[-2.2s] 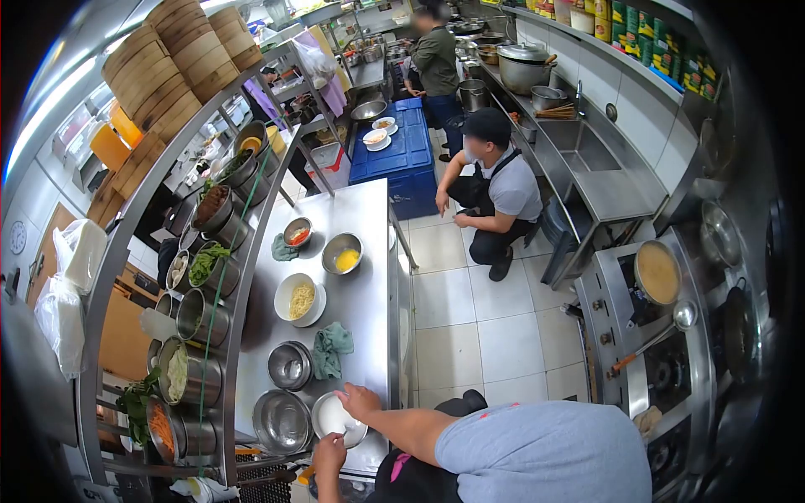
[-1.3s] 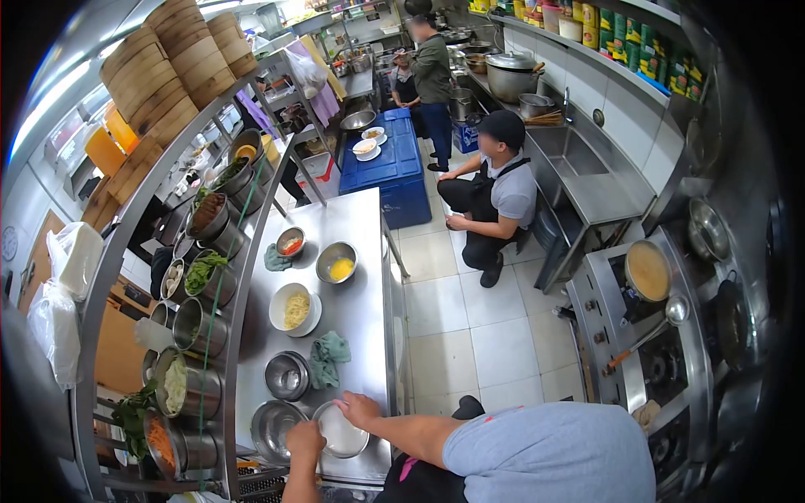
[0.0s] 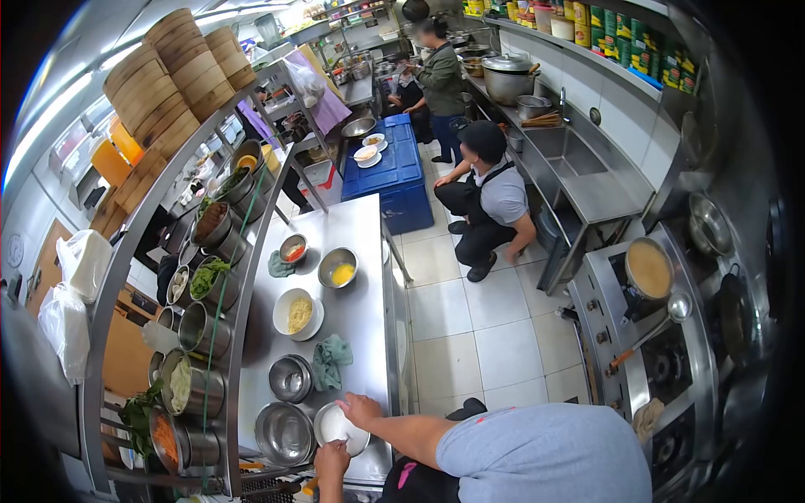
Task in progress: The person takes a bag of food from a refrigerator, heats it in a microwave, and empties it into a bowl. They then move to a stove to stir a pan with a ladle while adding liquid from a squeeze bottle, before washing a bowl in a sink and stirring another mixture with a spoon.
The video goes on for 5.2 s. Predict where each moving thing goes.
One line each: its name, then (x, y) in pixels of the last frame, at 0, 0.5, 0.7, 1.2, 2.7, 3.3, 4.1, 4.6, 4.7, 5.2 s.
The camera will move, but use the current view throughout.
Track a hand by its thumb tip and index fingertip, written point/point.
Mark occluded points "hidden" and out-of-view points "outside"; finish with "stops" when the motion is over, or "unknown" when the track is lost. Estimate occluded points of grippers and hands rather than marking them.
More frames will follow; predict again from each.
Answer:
metal spoon: (346, 439) (322, 434) (332, 426) (321, 418) (327, 422) (332, 427) (347, 441) (349, 443) (348, 442) (338, 434)
left hand: (342, 443)/(343, 441) (324, 438)/(322, 439) (331, 434)/(329, 435) (318, 421)/(323, 417) (324, 428)/(322, 427) (329, 430)/(334, 423) (344, 444)/(347, 437) (345, 447)/(347, 441) (345, 448)/(347, 441) (331, 440)/(333, 435)

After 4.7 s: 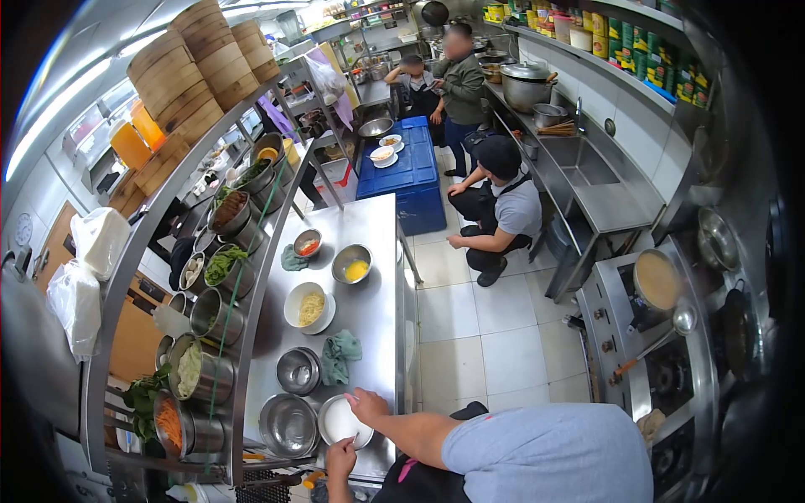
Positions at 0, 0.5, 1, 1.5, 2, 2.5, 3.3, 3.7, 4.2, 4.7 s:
metal spoon: (353, 436) (344, 428) (329, 417) (343, 424) (353, 432) (355, 438) (327, 419) (330, 412) (325, 423) (334, 428)
left hand: (350, 442)/(352, 436) (336, 433)/(339, 428) (325, 423)/(327, 417) (339, 425)/(344, 421) (351, 435)/(353, 430) (352, 442)/(353, 436) (331, 425)/(331, 428) (333, 420)/(331, 420) (323, 427)/(327, 422) (333, 431)/(335, 427)

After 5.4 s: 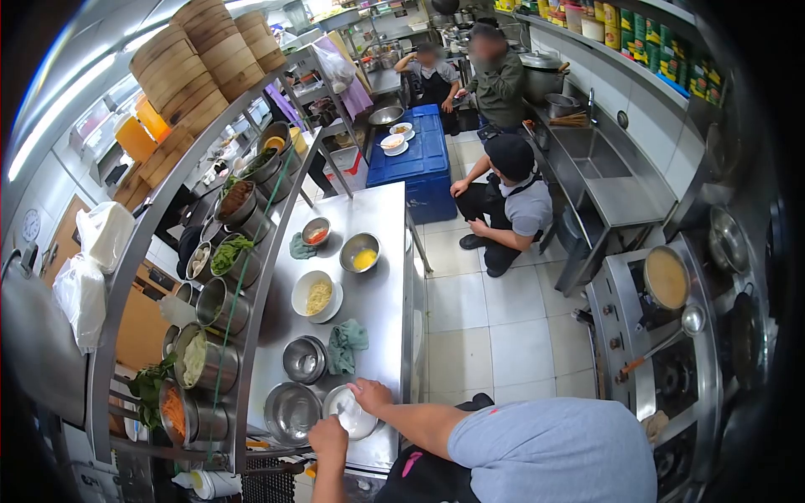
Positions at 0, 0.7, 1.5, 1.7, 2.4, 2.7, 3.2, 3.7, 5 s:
metal spoon: (340, 411) (331, 403) (335, 416) (340, 418) (350, 424) (332, 420) (333, 409) (336, 413) (339, 415)

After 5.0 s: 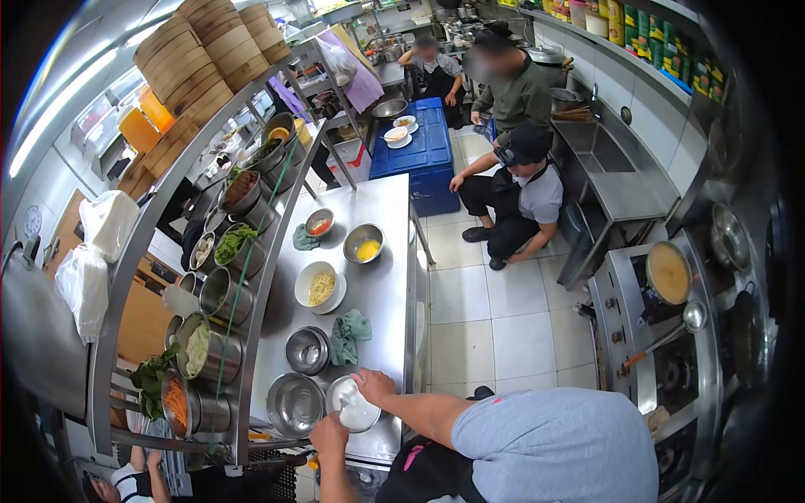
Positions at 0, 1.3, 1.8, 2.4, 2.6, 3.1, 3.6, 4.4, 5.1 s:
left hand: (338, 418)/(339, 415) (339, 407)/(343, 402) (355, 411)/(355, 411) (330, 417)/(331, 416) (334, 405)/(335, 409) (344, 406)/(342, 407) (338, 414)/(339, 412) (352, 407)/(352, 405) (343, 421)/(341, 417)

